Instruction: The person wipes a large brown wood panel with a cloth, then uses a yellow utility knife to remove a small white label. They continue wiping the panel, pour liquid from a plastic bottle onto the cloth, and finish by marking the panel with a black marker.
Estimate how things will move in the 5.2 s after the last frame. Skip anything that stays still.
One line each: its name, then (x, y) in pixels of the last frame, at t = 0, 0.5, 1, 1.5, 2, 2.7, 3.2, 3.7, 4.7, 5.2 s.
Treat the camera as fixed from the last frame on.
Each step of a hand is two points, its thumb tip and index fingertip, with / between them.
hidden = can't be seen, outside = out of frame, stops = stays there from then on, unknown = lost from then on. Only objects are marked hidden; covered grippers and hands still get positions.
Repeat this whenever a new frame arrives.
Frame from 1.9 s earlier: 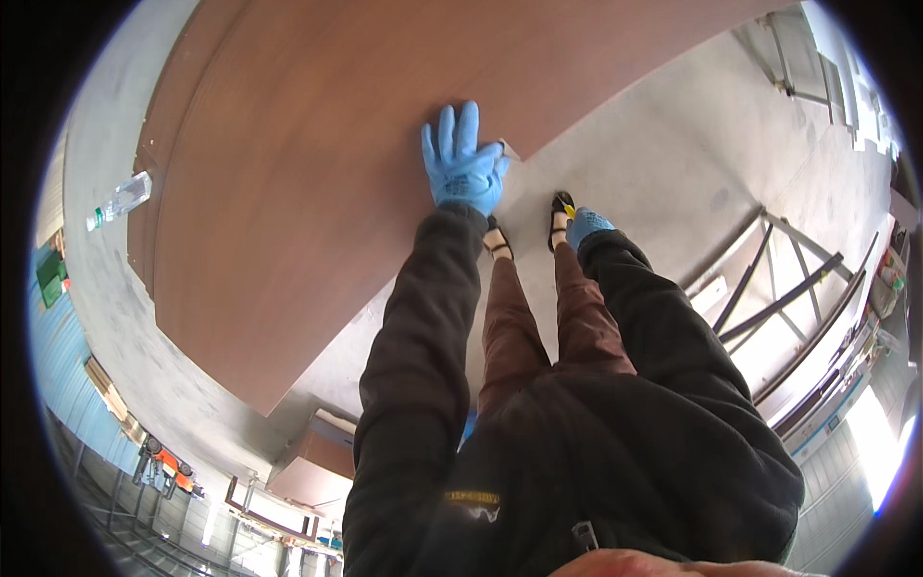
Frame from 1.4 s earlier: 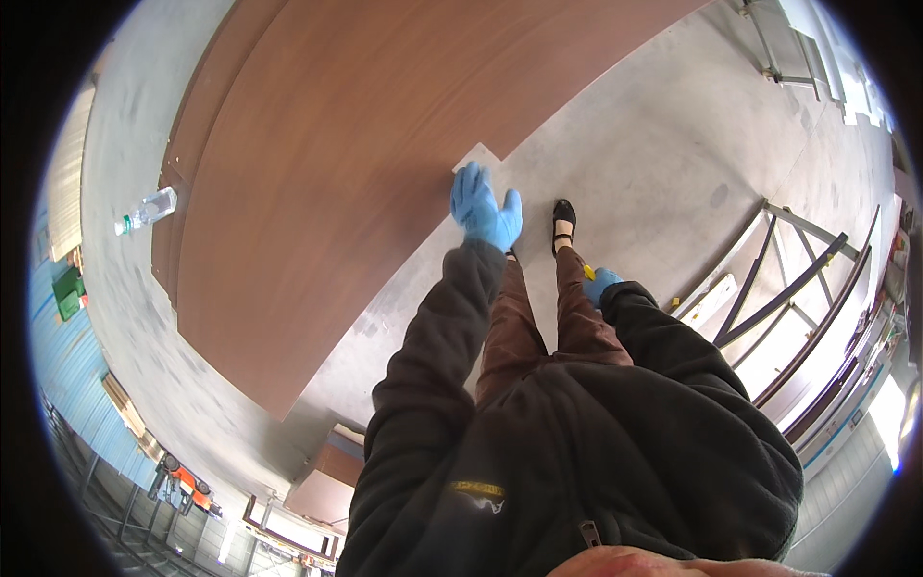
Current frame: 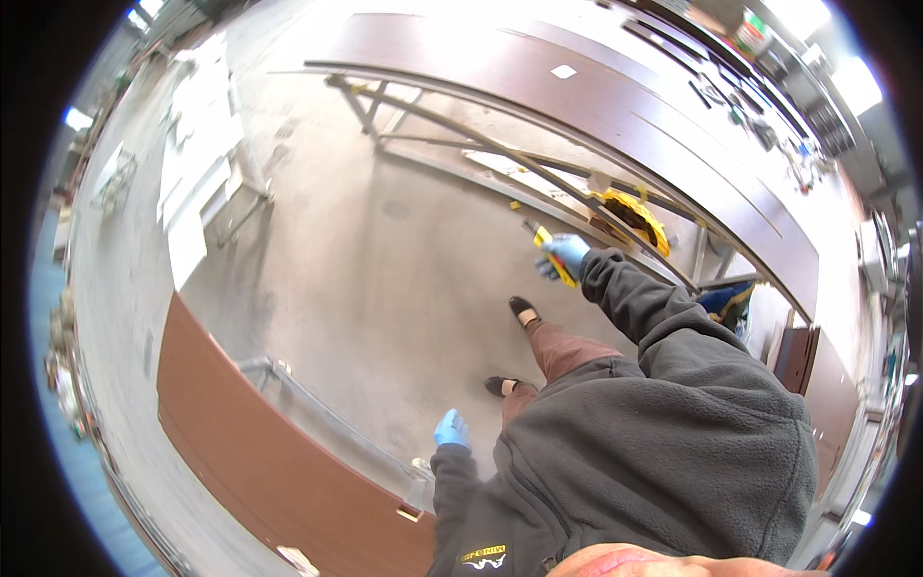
yellow utility knife: (551, 252) (672, 135) (704, 80) hidden hidden hidden hidden hidden hidden hidden
large brown notched wood panel: (300, 490) (300, 490) (300, 490) (300, 490) (300, 490) (375, 555) (412, 534) (425, 528) (394, 549) outside
left hand: (450, 409)/(452, 408) (475, 328)/(477, 331) (530, 258)/(528, 265) (513, 313)/(514, 316) (506, 475)/(510, 457) (491, 515)/(475, 493) (471, 475)/(490, 482) (479, 467)/(493, 472) unknown
right hand: (542, 244)/(538, 248) (677, 129)/(668, 129) (696, 101)/(690, 91) (551, 108)/(536, 94) (408, 373)/(395, 382) (316, 496)/(314, 496) (309, 534)/(302, 536) (313, 548)/(305, 536) outside outside

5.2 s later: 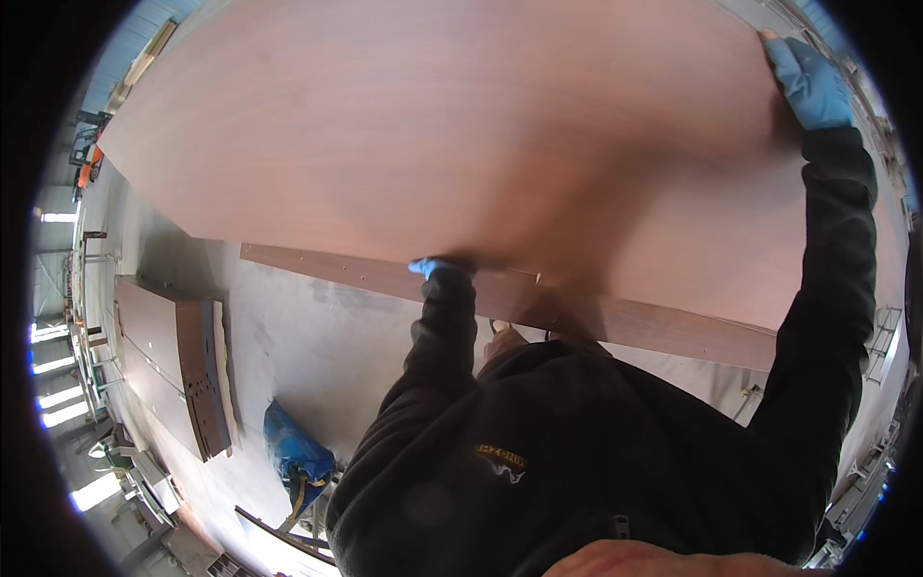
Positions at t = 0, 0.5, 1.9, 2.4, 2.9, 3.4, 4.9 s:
large brown notched wood panel: (512, 123) (517, 102) (557, 120) (555, 117) (546, 124) (540, 129) (501, 307)
right hand: (764, 38)/(780, 61) (777, 63)/(786, 73) (719, 76)/(753, 98) (715, 77)/(752, 99) (723, 81)/(741, 88) (708, 132)/(748, 133) (555, 400)/(568, 396)

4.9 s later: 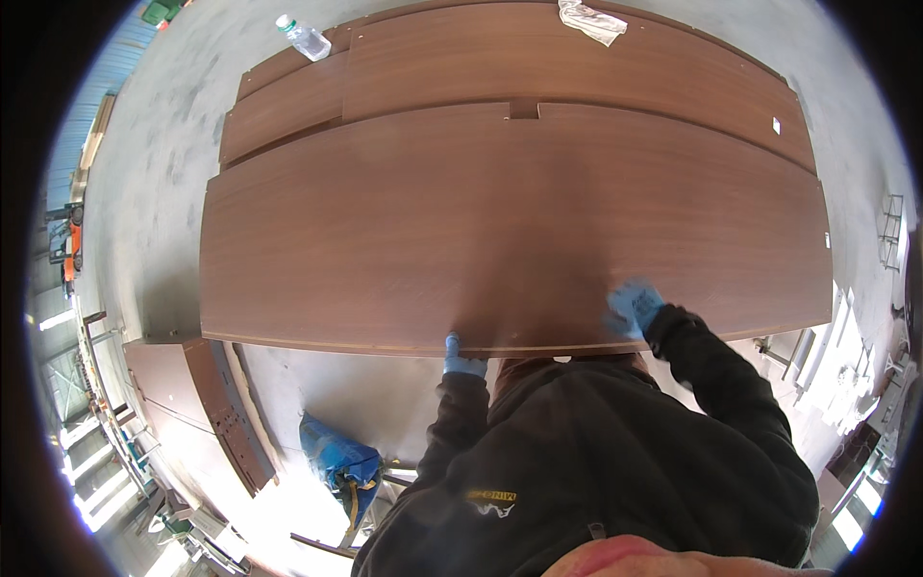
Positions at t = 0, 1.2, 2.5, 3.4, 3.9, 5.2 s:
large brown notched wood panel: (519, 224) (518, 216) (520, 173) (521, 172) (530, 182) (527, 182)
off-white cloth: (591, 20) (591, 20) (591, 20) (591, 20) (591, 20) (592, 73)
left hand: (446, 332)/(460, 323) (445, 336)/(462, 324) (450, 276)/(472, 267) (448, 269)/(471, 263) (448, 266)/(472, 260) (440, 283)/(463, 274)
right hand: (606, 315)/(618, 307) (503, 127)/(531, 128) (524, 66)/(550, 71) (517, 63)/(536, 72) (506, 49)/(517, 55) (576, 96)/(566, 68)

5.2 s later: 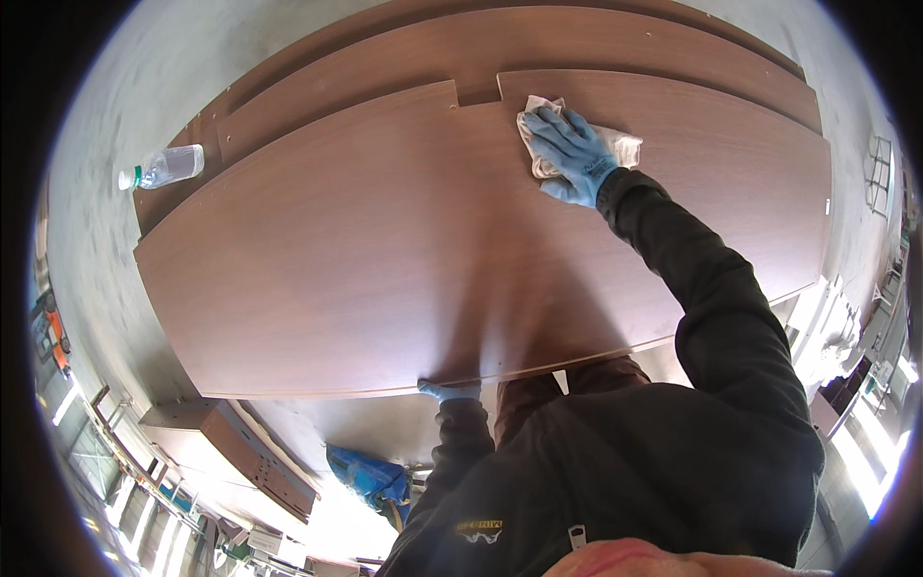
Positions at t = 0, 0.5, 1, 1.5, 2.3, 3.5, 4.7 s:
large brown notched wood panel: (490, 231) (477, 249) (490, 234) (490, 233) (482, 218) stops
off-white cloth: (574, 141) (445, 161) (541, 97) (627, 97) (654, 169) (726, 297) (538, 242)
left hand: (422, 371)/(441, 350) (424, 367)/(442, 347) (424, 364)/(440, 347) (418, 364)/(429, 349) (425, 367)/(403, 374) (407, 223)/(366, 189) (216, 188)/(171, 220)
right hand: (549, 175)/(533, 135) (417, 194)/(408, 172) (510, 103)/(510, 73) (588, 87)/(598, 63) (611, 164)/(619, 143) (707, 276)/(722, 264) (514, 230)/(521, 203)

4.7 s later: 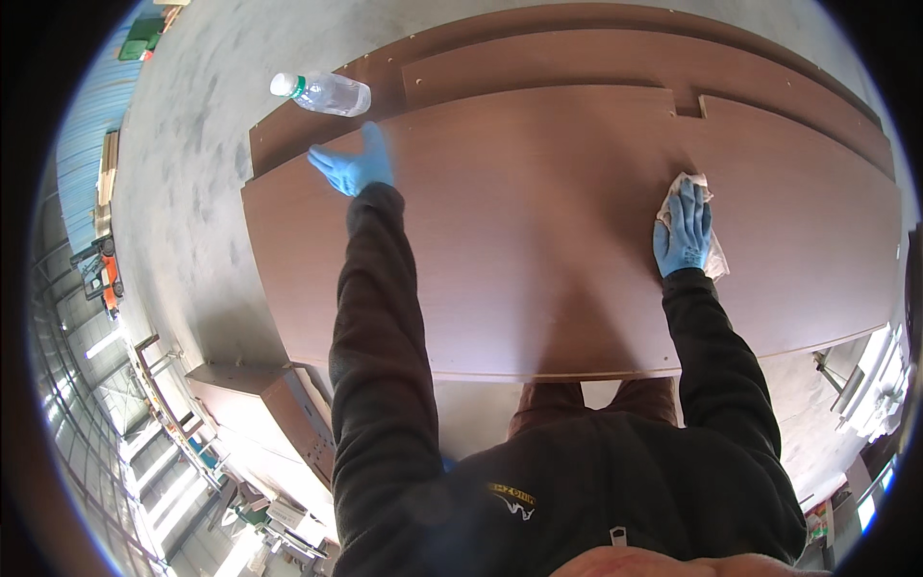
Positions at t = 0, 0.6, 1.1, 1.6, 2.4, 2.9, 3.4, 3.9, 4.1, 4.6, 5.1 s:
off-white cloth: (691, 224) (684, 208) (684, 209) (775, 243) (776, 262) (773, 251) (716, 249) (828, 184) (748, 131) (801, 144) (812, 174)
clear plastic bottle with green neck band: (325, 94) (319, 92) (457, 123) (719, 312) (740, 323) (731, 293) (761, 119) (648, 12) stops
left hand: (372, 124)/(308, 147) (325, 76)/(309, 84) (472, 135)/(435, 98) (732, 327)/(723, 294) (766, 324)/(739, 303) (753, 303)/(731, 275) (769, 146)/(752, 98) (670, 16)/outside (664, 18)/outside (618, 103)/(555, 78) (592, 181)/(540, 163)
right hand: (663, 216)/(673, 192) (660, 206)/(667, 183) (713, 194)/(691, 176) (808, 250)/(779, 216) (801, 258)/(775, 239) (797, 247)/(775, 232) (690, 249)/(699, 222) (821, 165)/(824, 159) (729, 113)/(729, 101) (782, 110)/(789, 98) (792, 152)/(790, 147)

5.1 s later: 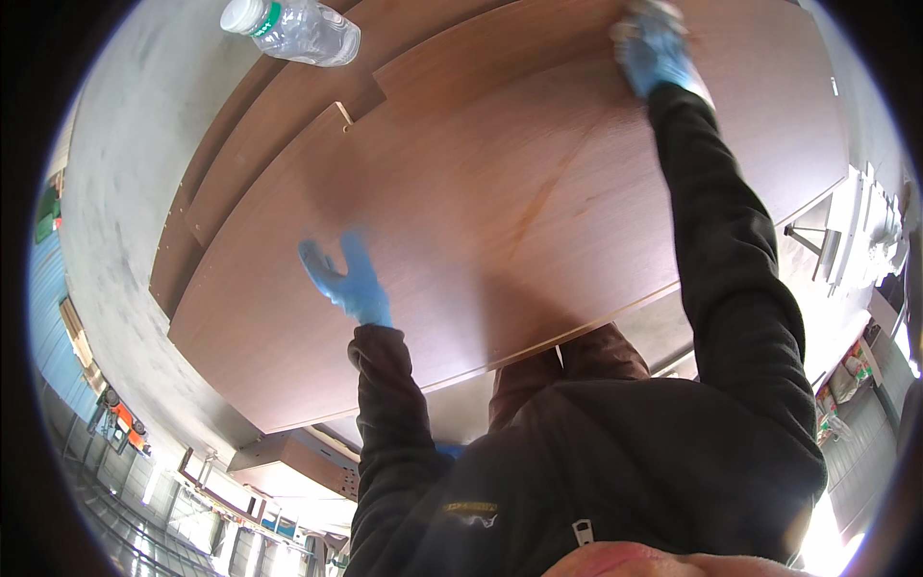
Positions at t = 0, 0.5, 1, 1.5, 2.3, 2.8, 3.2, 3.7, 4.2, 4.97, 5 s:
off-white cloth: (660, 50) (522, 254) (669, 235) (825, 167) (820, 149) (850, 158) (813, 38) (817, 27) (817, 38) (795, 65) (797, 60)
left hand: (348, 239)/(306, 245) (416, 185)/(363, 176) (620, 148)/(579, 107) (605, 137)/(552, 96) (713, 65)/(685, 19) (715, 60)/(678, 16) (716, 71)/(680, 26) (730, 80)/(700, 34) (727, 81)/(696, 34) (735, 81)/(700, 36) (737, 81)/(701, 36)
right hand: (613, 35)/(611, 28) (496, 276)/(478, 250) (648, 235)/(649, 213) (820, 152)/(826, 143) (811, 145)/(813, 127) (843, 158)/(847, 148) (801, 24)/(803, 13) unknown

